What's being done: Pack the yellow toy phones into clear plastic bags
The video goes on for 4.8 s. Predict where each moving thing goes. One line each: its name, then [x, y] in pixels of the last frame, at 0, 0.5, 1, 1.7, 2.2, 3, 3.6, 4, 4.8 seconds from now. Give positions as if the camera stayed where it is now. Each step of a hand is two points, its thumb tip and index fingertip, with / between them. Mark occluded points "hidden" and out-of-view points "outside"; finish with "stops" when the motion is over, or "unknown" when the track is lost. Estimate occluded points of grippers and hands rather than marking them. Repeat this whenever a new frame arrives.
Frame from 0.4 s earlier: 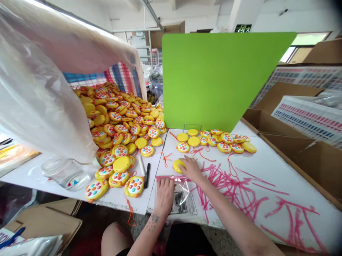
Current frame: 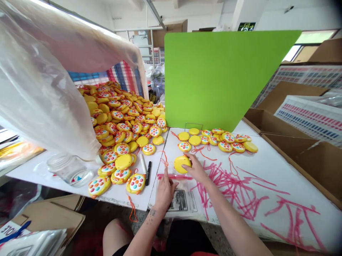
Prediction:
yellow toy phone: [182, 164] [177, 174] [176, 183] [177, 203] [176, 199] [178, 196] [179, 195] [178, 194] [186, 188]
clear plastic bag: [177, 194] [176, 193] [177, 193] [177, 198] [175, 195] [178, 195] [178, 193] [177, 193] [182, 188]
pink adhesive backing strip: hidden hidden hidden [177, 177] [176, 175] [194, 166] [205, 156] hidden hidden
left hand: [175, 182]/[170, 169] [175, 183]/[176, 181] [175, 182]/[175, 182] [174, 180]/[174, 181] [169, 180]/[167, 184] [168, 181]/[169, 180] [168, 183]/[168, 184] [168, 184]/[168, 180] [167, 181]/[167, 190]
right hand: [183, 167]/[183, 154] [177, 170]/[174, 162] [179, 167]/[176, 166] [181, 173]/[178, 165] [184, 171]/[180, 163] [204, 161]/[202, 159] [207, 164]/[203, 159] [186, 179]/[184, 178] [196, 173]/[195, 166]

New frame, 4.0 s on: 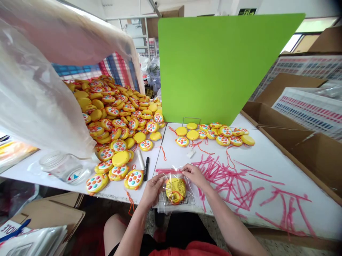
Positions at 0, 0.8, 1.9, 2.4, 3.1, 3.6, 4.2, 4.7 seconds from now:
yellow toy phone: [175, 189] [183, 183] hidden hidden hidden hidden hidden hidden
yellow toy phone: [182, 142] [182, 142] [174, 157] [185, 165] [174, 184] [174, 191] [172, 194] [174, 196]
clear plastic bag: [175, 188] [180, 183] hidden hidden hidden hidden hidden hidden
clear plastic bag: hidden [174, 198] [174, 198] [174, 194] [173, 194] [175, 194] [172, 191] [174, 194]
pink adhesive backing strip: hidden hidden hidden hidden hidden [174, 175] [172, 173] [166, 173]
left hand: [165, 179]/[166, 175] [165, 176]/[165, 185] [179, 186]/[175, 183] [172, 180]/[174, 177] [170, 179]/[172, 178] [169, 178]/[172, 178] [166, 179]/[167, 178] [169, 176]/[171, 173]
right hand: [183, 173]/[181, 173] [193, 167]/[192, 161] [175, 159]/[173, 152] [187, 170]/[185, 157] [178, 164]/[176, 166] [181, 172]/[176, 164] [182, 167]/[179, 160] [167, 174]/[159, 168]

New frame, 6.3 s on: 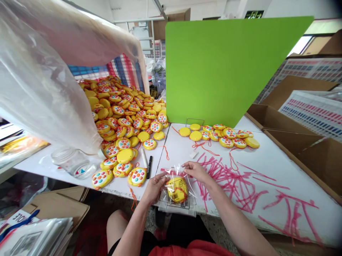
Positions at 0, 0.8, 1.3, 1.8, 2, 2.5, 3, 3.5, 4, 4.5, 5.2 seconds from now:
yellow toy phone: [177, 188] [178, 188] [281, 127] hidden hidden hidden hidden hidden hidden hidden hidden
yellow toy phone: [196, 136] [196, 136] [196, 136] [194, 135] [193, 136] [188, 165] [181, 164] [179, 182] [180, 197] [181, 191] [183, 194]
clear plastic bag: [176, 188] [177, 188] [282, 127] hidden hidden hidden hidden hidden hidden hidden hidden
pink adhesive backing strip: hidden hidden hidden hidden hidden hidden hidden hidden [179, 172] [177, 169] [199, 161]
left hand: [168, 178]/[168, 173] [163, 174]/[160, 185] [176, 182]/[176, 180] [172, 181]/[173, 180] [174, 180]/[177, 180] [176, 180]/[174, 168] [177, 181]/[179, 180] [175, 180]/[176, 179] [177, 177]/[178, 179] [172, 175]/[174, 176] [174, 176]/[176, 173]
right hand: [183, 171]/[181, 168] [183, 170]/[180, 163] [229, 142]/[234, 135] [192, 136]/[196, 129] [192, 139]/[193, 132] [191, 165]/[189, 157] [184, 162]/[186, 159] [182, 166]/[180, 167] [185, 169]/[181, 163] [185, 168]/[179, 162] [202, 160]/[200, 157]

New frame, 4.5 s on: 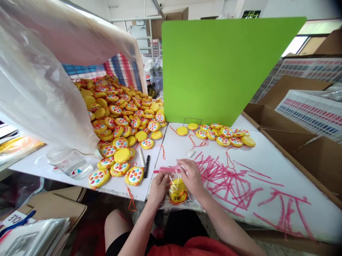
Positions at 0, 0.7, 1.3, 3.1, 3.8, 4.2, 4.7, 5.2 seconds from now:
yellow toy phone: [177, 190] [180, 192] [181, 191] [185, 185] hidden hidden hidden hidden
yellow toy phone: [223, 141] [223, 141] [223, 141] [223, 141] [222, 140] [223, 146] [228, 146] [191, 156]
pink adhesive backing strip: [174, 168] [195, 159] [196, 156] hidden hidden hidden hidden hidden
left hand: [169, 174]/[171, 175] [171, 175]/[173, 172] [174, 174]/[176, 173] [167, 173]/[164, 185] [171, 175]/[171, 182] [173, 180]/[172, 179] [176, 181]/[175, 176] [177, 179]/[174, 167]
right hand: [181, 167]/[175, 160] [198, 158]/[196, 155] [193, 162]/[193, 164] [196, 170]/[194, 163] [218, 144]/[221, 137] [217, 150]/[224, 144] [230, 150]/[228, 142] [193, 160]/[196, 151]

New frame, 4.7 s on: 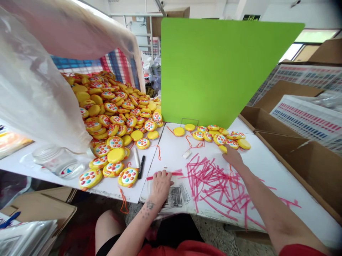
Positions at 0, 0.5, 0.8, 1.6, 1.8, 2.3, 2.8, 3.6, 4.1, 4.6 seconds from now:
yellow toy phone: [224, 149] [187, 158] [175, 167] [172, 180] [172, 181] [170, 195] [171, 195] [176, 196] [175, 193] [173, 193]
pink adhesive backing strip: hidden hidden hidden hidden hidden [171, 173] [169, 173] [197, 165] [248, 172] hidden
left hand: [171, 183]/[170, 178] [172, 181]/[169, 169] [171, 182]/[174, 180] [171, 180]/[171, 180] [170, 179]/[170, 180] [166, 177]/[164, 172] [166, 177]/[166, 179] [167, 178]/[168, 177] [166, 180]/[165, 178] [165, 180]/[162, 182]
right hand: [225, 153]/[224, 145] [189, 163]/[192, 153] [176, 169]/[178, 159] [196, 166]/[195, 166] [182, 173]/[180, 167] [182, 172]/[180, 164] [177, 173]/[174, 163] [206, 164]/[203, 163] [261, 177]/[261, 176] [198, 170]/[197, 171]

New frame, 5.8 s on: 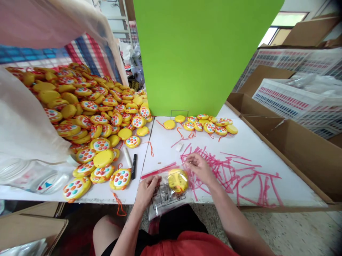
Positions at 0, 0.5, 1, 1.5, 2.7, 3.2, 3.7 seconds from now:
yellow toy phone: [178, 180] [286, 139] hidden hidden hidden hidden hidden
yellow toy phone: [221, 131] [221, 131] [220, 132] [219, 141] [168, 173] [169, 182] [168, 192]
clear plastic bag: [174, 182] [286, 140] hidden hidden hidden hidden hidden
left hand: [159, 177]/[160, 183] [163, 177]/[163, 175] [162, 176]/[161, 176] [162, 176]/[161, 176] [168, 180]/[166, 181] [165, 177]/[165, 179] [159, 174]/[155, 167]
right hand: [188, 163]/[189, 159] [233, 133]/[237, 126] [213, 138]/[218, 131] [218, 145]/[222, 138] [168, 168]/[167, 164] [178, 169]/[175, 166] [175, 166]/[171, 159]

